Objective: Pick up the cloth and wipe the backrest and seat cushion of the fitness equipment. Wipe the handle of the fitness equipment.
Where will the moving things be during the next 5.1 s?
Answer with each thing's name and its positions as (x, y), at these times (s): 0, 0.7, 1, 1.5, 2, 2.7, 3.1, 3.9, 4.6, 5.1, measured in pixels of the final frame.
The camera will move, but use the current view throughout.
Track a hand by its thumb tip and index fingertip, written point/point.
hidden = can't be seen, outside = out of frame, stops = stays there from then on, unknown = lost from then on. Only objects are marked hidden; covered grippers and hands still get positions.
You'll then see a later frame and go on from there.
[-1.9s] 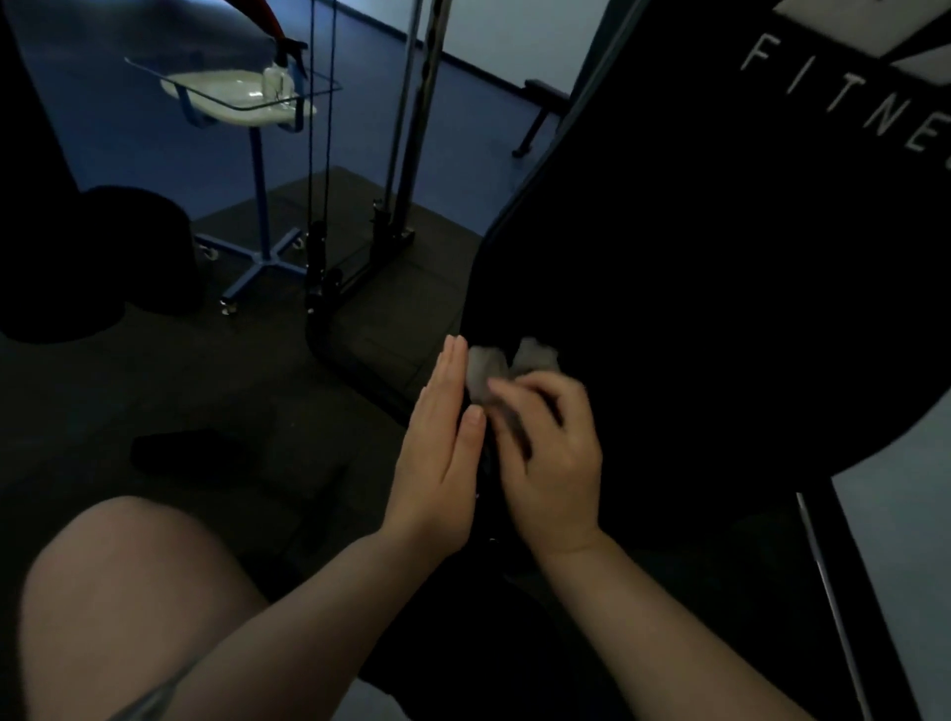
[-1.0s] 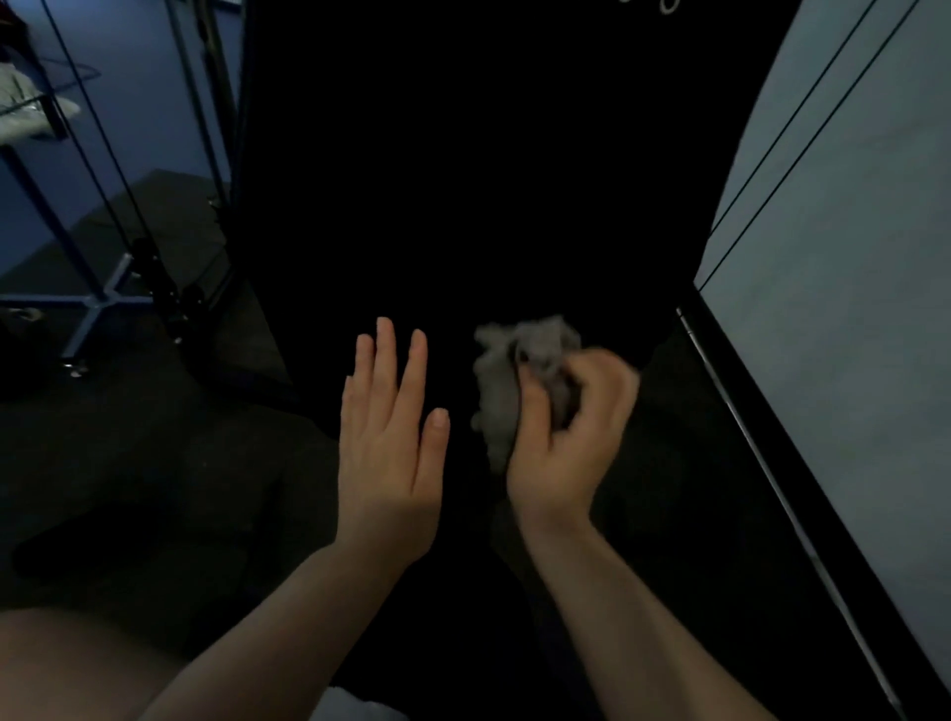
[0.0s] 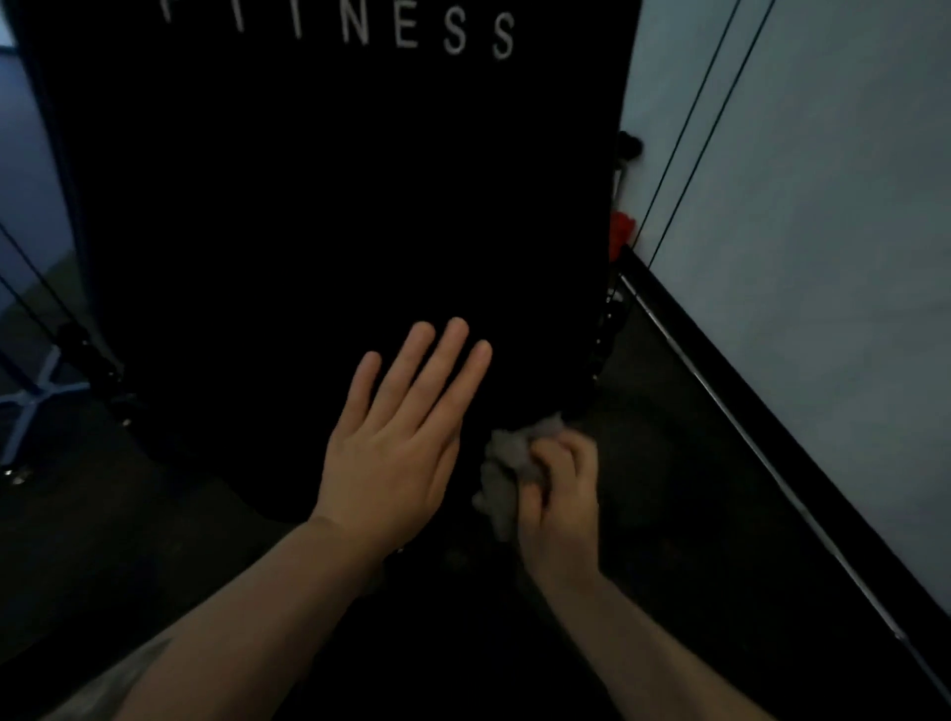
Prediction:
gray cleaning cloth: (511, 468) (541, 424) (519, 394) (324, 352) (212, 407) (373, 410) (365, 412) outside hidden hidden
left hand: (452, 415)/(470, 337) (436, 412)/(491, 366) (340, 437)/(362, 375) (264, 485)/(190, 426) (182, 490)/(156, 420) (220, 426)/(182, 314) (203, 483)/(174, 334) outside/(349, 607) outside unknown
right hand: (535, 454)/(534, 437) (566, 405)/(562, 387) (519, 393)/(534, 381) (348, 365)/(335, 336) (244, 424)/(207, 398) (383, 423)/(383, 382) (379, 417)/(379, 377) outside unknown

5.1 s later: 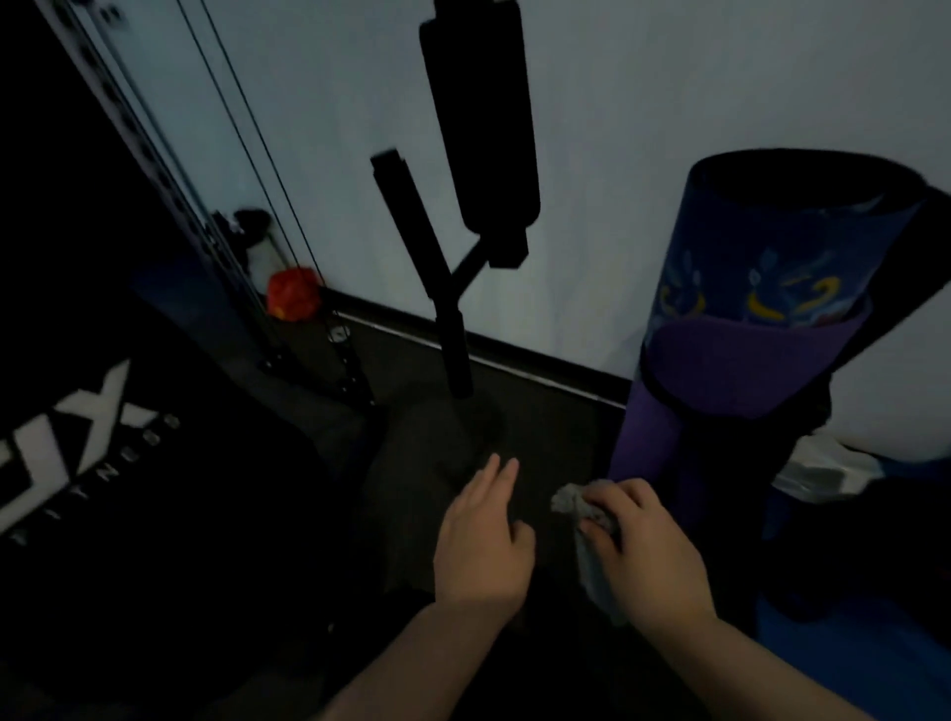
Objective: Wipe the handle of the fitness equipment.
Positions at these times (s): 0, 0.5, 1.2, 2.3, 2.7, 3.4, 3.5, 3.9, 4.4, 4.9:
gray cleaning cloth: (588, 535) (522, 396) (445, 321) (445, 341) (450, 357) (449, 352) (458, 359) (438, 254) (414, 221) (400, 196)
left hand: (518, 509)/(512, 443) (459, 381)/(477, 318) (457, 256)/(426, 258) (462, 253)/(430, 258) (462, 251)/(429, 256) (464, 248)/(430, 255) (467, 248)/(432, 258) (380, 162)/(377, 126) (344, 153)/(370, 131) (359, 205)/(393, 190)
right hand: (577, 514)/(573, 481) (520, 373)/(529, 352) (472, 287)/(475, 284) (478, 312)/(452, 319) (468, 317)/(450, 324) (473, 318)/(451, 328) (481, 304)/(465, 333) (452, 193)/(431, 203) (426, 166)/(399, 184) (366, 138)/(355, 138)

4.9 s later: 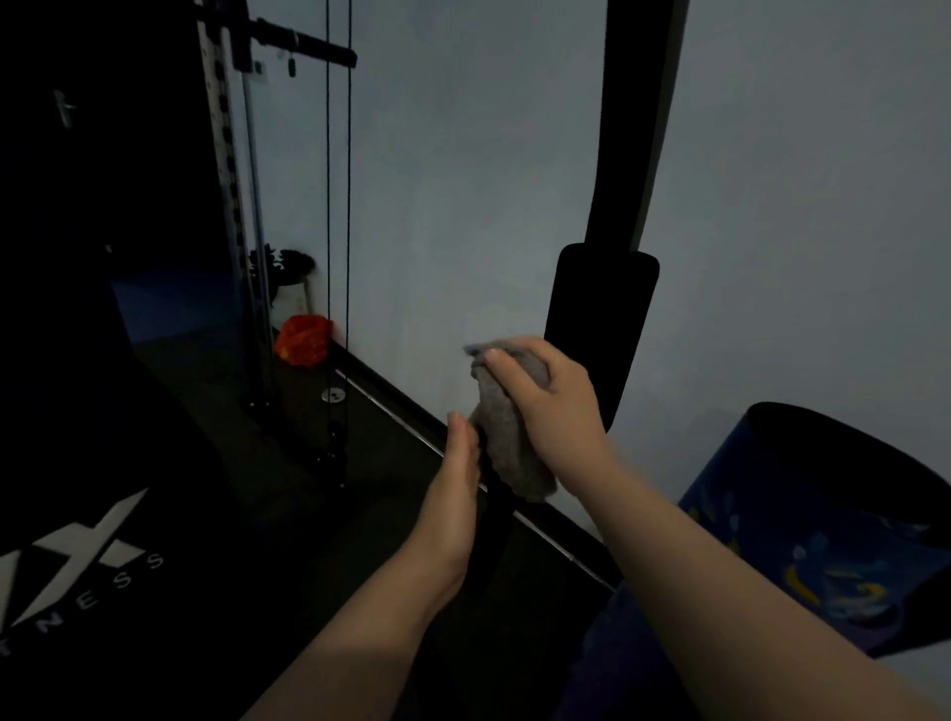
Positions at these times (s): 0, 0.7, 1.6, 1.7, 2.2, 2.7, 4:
gray cleaning cloth: (508, 413) (522, 491) (505, 466) (499, 473) (477, 505) (528, 563) (494, 542)
left hand: (467, 415)/(504, 404) (460, 471)/(507, 466) (452, 527)/(488, 529) (446, 530)/(487, 534) (421, 547)/(474, 548) (444, 505)/(480, 505) (486, 518)/(493, 493)
right hand: (496, 349)/(483, 342) (533, 420)/(522, 406) (467, 514)/(478, 505) (472, 524)/(478, 510) (467, 534)/(468, 521) (551, 535)/(537, 533) (514, 502)/(490, 502)

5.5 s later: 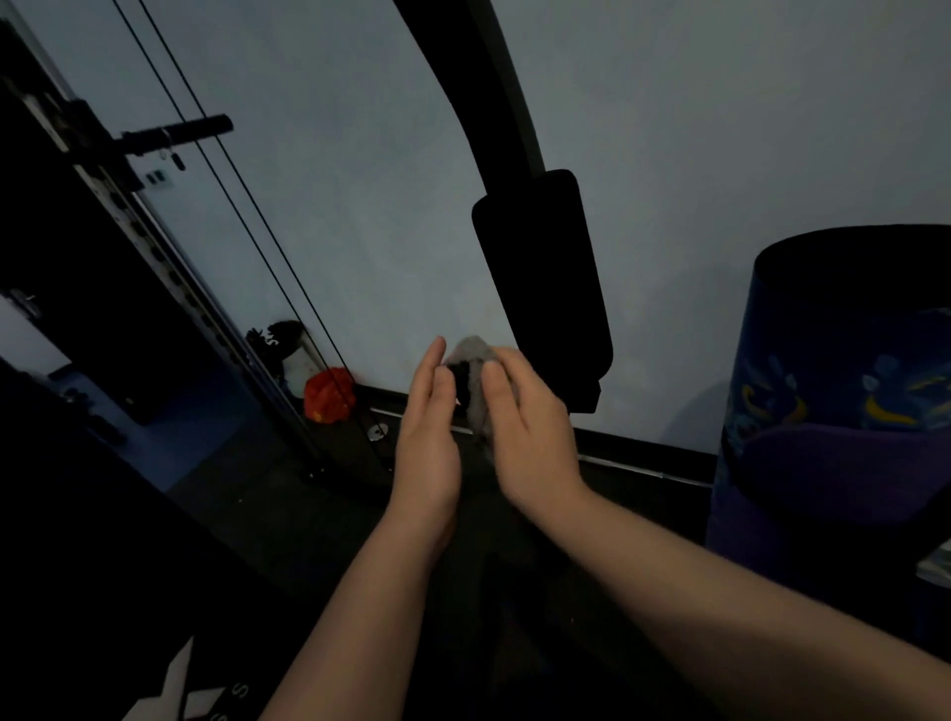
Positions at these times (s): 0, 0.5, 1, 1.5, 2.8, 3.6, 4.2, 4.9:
gray cleaning cloth: (474, 378) (452, 393) (481, 409) (507, 485) (549, 552) (544, 588) (578, 631) outside
left hand: (448, 364)/(453, 330) (441, 399)/(468, 368) (428, 395)/(463, 367) (450, 424)/(489, 399) (504, 499)/(533, 487) (501, 479)/(552, 468) (516, 514)/(530, 486) outside
right hand: (485, 363)/(460, 358) (435, 334)/(448, 361) (485, 329)/(471, 378) (518, 409)/(496, 407) (563, 499)/(540, 519) (561, 530)/(548, 543) (597, 554)/(580, 584) outside

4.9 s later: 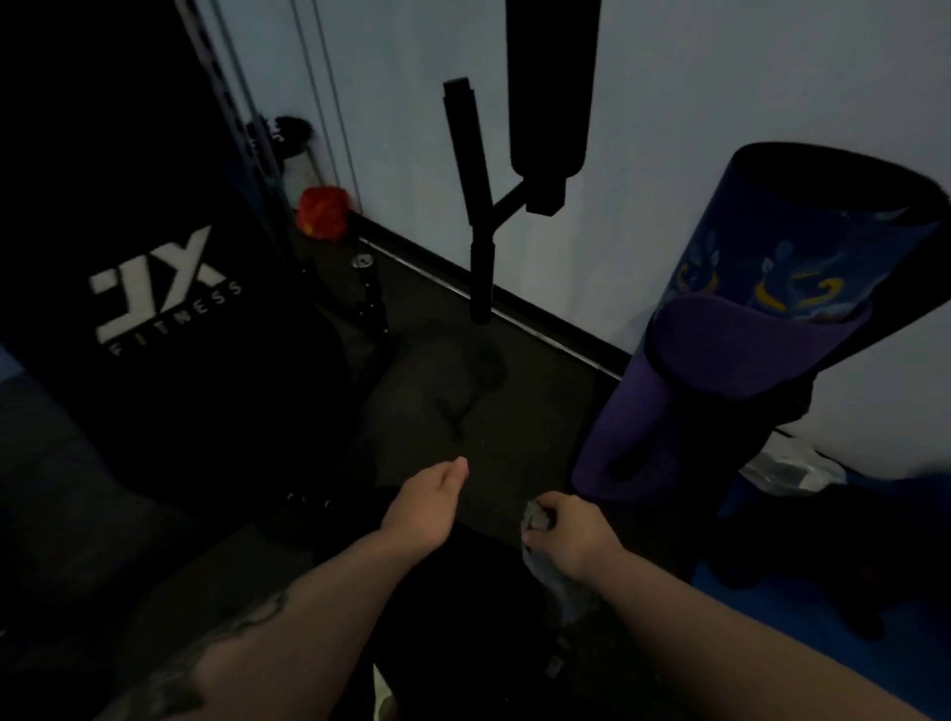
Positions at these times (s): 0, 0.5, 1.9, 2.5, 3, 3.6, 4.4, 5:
gray cleaning cloth: (544, 559) (471, 719) outside outside outside hidden outside outside
left hand: (460, 456)/(471, 473) (360, 688)/(364, 690) unknown
right hand: (525, 535)/(526, 504) (437, 694)/(440, 650) outside unknown

